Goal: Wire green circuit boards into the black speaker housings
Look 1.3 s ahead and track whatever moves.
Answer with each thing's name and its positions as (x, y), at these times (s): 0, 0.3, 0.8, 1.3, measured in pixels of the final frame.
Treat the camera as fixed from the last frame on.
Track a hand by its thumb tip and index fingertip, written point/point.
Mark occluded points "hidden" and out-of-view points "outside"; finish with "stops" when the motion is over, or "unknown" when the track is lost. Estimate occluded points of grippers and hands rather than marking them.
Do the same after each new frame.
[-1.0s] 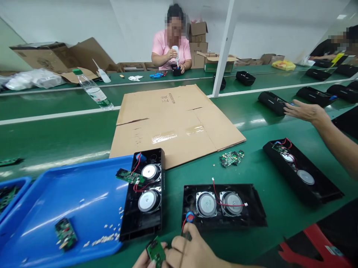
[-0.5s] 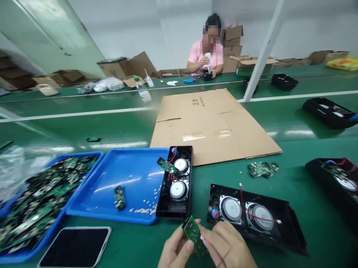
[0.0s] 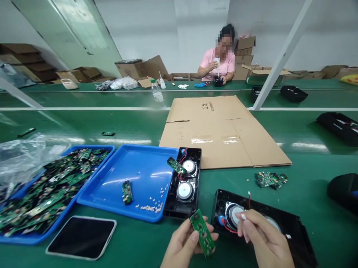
green circuit board: (202, 233) (207, 236) (210, 243) hidden
left hand: (202, 229)/(205, 219) (208, 233)/(211, 223) (213, 241)/(211, 231) unknown

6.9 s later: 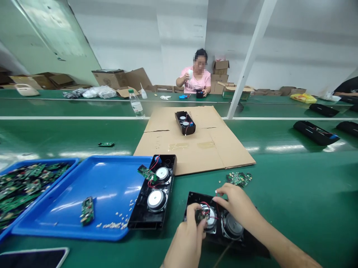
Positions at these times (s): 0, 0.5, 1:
right hand: (217, 196)/(215, 196) (221, 199)/(217, 195) (226, 209)/(223, 216)

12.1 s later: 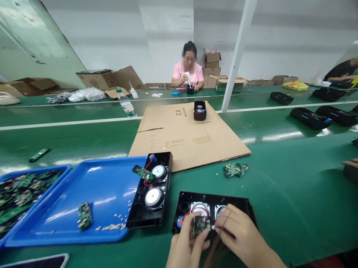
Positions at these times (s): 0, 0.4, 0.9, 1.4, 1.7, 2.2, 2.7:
green circuit board: (201, 224) (204, 223) (204, 222) (203, 221) (204, 223) (202, 213) (203, 228)
left hand: (209, 228)/(202, 216) (210, 225)/(206, 214) (211, 223)/(207, 218) (209, 220)/(211, 218) (211, 220)/(210, 220) (208, 215)/(202, 208) (199, 233)/(206, 218)
right hand: (218, 222)/(217, 230) (217, 223)/(216, 230) (216, 221)/(216, 232) (214, 221)/(214, 228) (211, 220)/(210, 217) (228, 228)/(226, 235) (221, 217)/(215, 218)

